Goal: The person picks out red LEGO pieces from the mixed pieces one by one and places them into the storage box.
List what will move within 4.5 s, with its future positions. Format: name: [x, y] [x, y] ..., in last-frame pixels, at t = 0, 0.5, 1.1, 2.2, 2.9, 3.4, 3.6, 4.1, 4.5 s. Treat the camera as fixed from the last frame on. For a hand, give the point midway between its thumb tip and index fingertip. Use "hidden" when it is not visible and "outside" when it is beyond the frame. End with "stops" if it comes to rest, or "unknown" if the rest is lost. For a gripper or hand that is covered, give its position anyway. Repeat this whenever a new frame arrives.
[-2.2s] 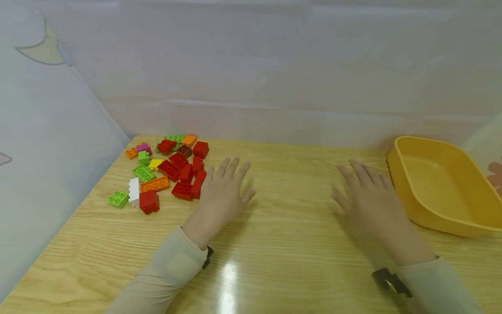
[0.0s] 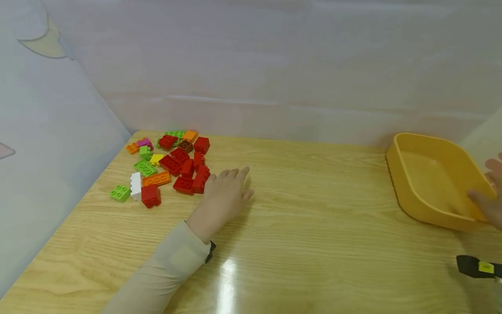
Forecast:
yellow plastic storage box: [441, 181] [438, 181] [432, 181] [389, 179] [342, 171] [319, 169] [310, 168] [294, 168] [295, 166]
left hand: [256, 179] [256, 182] [255, 185] [254, 187] [254, 186] [251, 183] [249, 180] [233, 174] [209, 179]
right hand: [488, 171] [495, 183] [487, 185] [434, 187] [384, 173] [360, 174] [351, 175] [333, 175] [333, 171]

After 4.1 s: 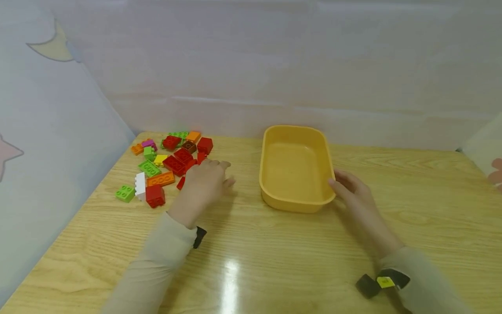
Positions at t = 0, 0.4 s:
left hand: [236, 174] [212, 179]

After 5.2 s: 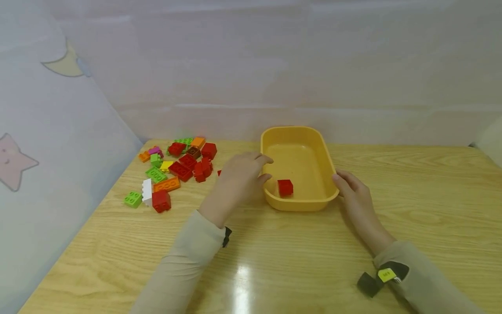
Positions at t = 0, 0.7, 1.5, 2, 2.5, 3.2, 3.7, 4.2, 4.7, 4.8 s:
long red LEGO brick: [220, 174] [220, 174] [229, 178] [230, 180] [229, 181] [233, 179] [239, 175] [248, 166] [258, 162] [261, 160]
left hand: [277, 171] [255, 163] [242, 176] [241, 182] [238, 183] [242, 181] [247, 175] [259, 166] [268, 159] [269, 158]

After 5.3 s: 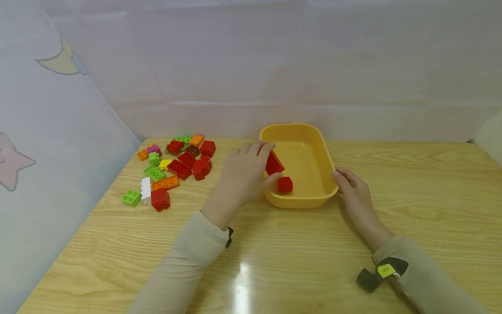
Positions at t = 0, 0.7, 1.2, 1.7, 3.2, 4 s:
long red LEGO brick: [274, 163] [279, 176] [278, 178] [276, 181] stops
left hand: [283, 160] [290, 174] [289, 177] [287, 178] [238, 156] [211, 162]

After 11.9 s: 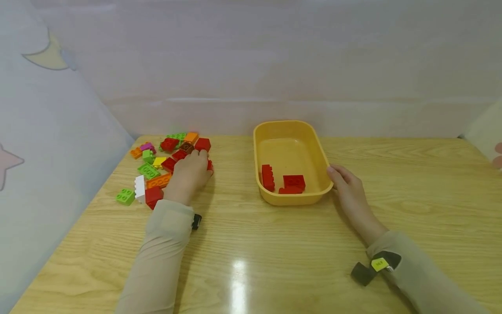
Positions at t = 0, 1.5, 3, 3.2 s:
red LEGO brick: [209, 165] [258, 154] [305, 168] [303, 172]
left hand: [213, 165] [262, 150] [314, 170] [313, 173]

